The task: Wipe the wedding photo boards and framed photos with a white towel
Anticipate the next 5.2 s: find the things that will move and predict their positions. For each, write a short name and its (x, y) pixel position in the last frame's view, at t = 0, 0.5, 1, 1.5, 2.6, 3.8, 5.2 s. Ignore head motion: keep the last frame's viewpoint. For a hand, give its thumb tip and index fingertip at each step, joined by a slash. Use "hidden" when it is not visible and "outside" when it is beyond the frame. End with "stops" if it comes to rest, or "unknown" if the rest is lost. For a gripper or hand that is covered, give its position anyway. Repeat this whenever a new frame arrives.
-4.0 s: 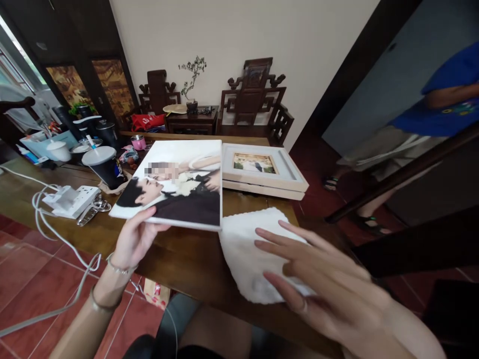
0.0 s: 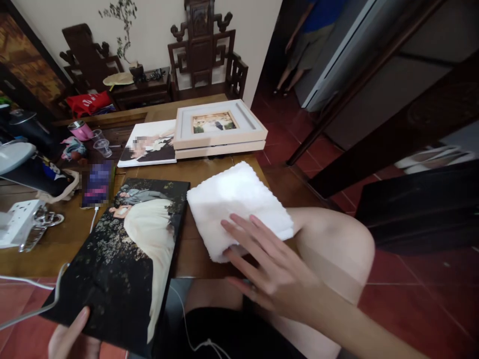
dark wedding photo board: hidden (147, 258) (202, 246) (203, 213) (208, 217) stops
white towel: (237, 209) (365, 180) (280, 197) (251, 202) (250, 220) (252, 236) (252, 211)
right hand: (228, 271)/(230, 264) (343, 173)/(338, 162) unknown

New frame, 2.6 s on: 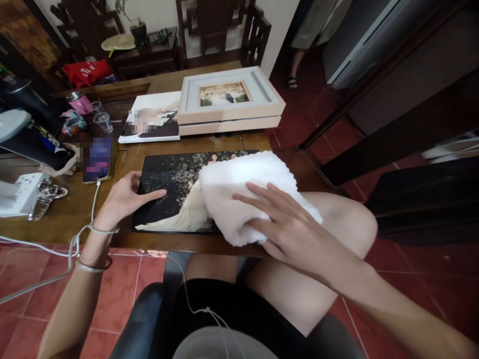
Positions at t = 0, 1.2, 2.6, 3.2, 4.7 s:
white towel: (253, 197) (253, 214) (255, 186) (248, 145) (253, 150)
left hand: (165, 193)/(151, 178) (169, 201)/(166, 177) (170, 199)/(162, 174) stops
right hand: (263, 220)/(244, 224) (257, 240)/(236, 242) (250, 216)/(228, 208) (244, 169)/(226, 163) (242, 175)/(230, 167)

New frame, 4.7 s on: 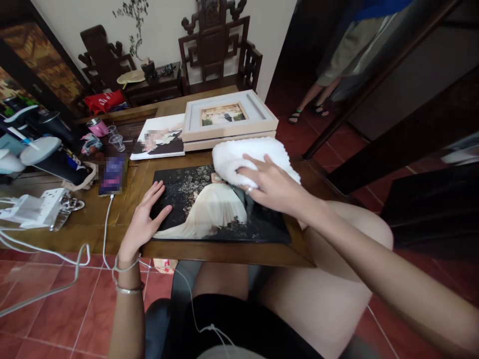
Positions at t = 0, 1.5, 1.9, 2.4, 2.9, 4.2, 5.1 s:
white towel: (253, 163) (216, 174) (220, 216) (200, 167) (234, 212) hidden (253, 169)
right hand: (245, 185)/(233, 178) (208, 202)/(194, 194) (206, 257)/(195, 246) (192, 191)/(180, 182) (244, 251)/(220, 249) unknown

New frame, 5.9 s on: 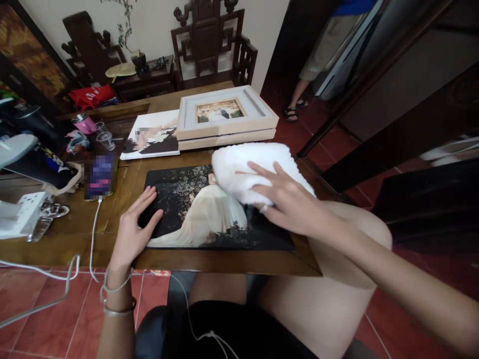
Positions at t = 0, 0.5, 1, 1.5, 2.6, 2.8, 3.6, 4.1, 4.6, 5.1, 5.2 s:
white towel: (258, 174) (258, 221) (260, 165) (256, 184) (260, 182) (253, 211) (246, 205) (255, 190) (251, 166) (249, 240) (242, 197)
right hand: (261, 203)/(242, 203) (265, 257)/(249, 261) (254, 190)/(239, 188) (260, 215)/(238, 214) (256, 213)/(237, 209) (256, 247)/(234, 244) (254, 242)/(231, 241) (252, 225)/(232, 222) (249, 192)/(232, 189) (261, 285)/(239, 286) (248, 230)/(225, 228)

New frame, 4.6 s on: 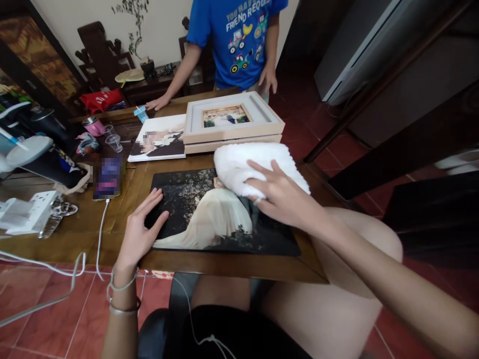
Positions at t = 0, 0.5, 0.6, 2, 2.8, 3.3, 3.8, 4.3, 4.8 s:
white towel: (257, 171) (254, 245) (248, 201) (260, 255) (253, 248) (240, 183) (219, 186) (223, 265) (202, 185)
left hand: (168, 212)/(166, 194) (168, 211)/(166, 194) (167, 210)/(166, 194) (167, 210)/(165, 194) (167, 210)/(165, 194) (166, 210)/(165, 193) (167, 210)/(166, 194) (167, 211)/(165, 194) (157, 209)/(155, 189)
right hand: (255, 196)/(237, 193) (266, 289)/(244, 289) (254, 234)/(230, 231) (262, 299)/(249, 300) (257, 293)/(239, 294) (232, 214)/(214, 205) (213, 216)/(196, 209) (210, 317)/(193, 294) (193, 211)/(179, 202)

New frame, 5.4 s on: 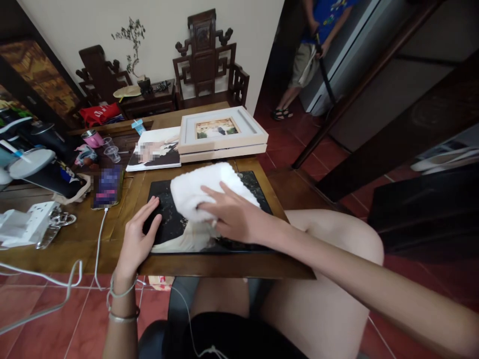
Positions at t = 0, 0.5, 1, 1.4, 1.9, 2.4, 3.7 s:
white towel: (211, 192) (192, 174) (244, 234) (235, 173) (234, 247) (252, 204) (242, 183)
right hand: (210, 221)/(190, 216) (184, 187)/(172, 183) (260, 273)/(235, 274) (227, 191)/(214, 187) (253, 290)/(228, 290) (252, 225)/(234, 222) (247, 209)/(231, 210)

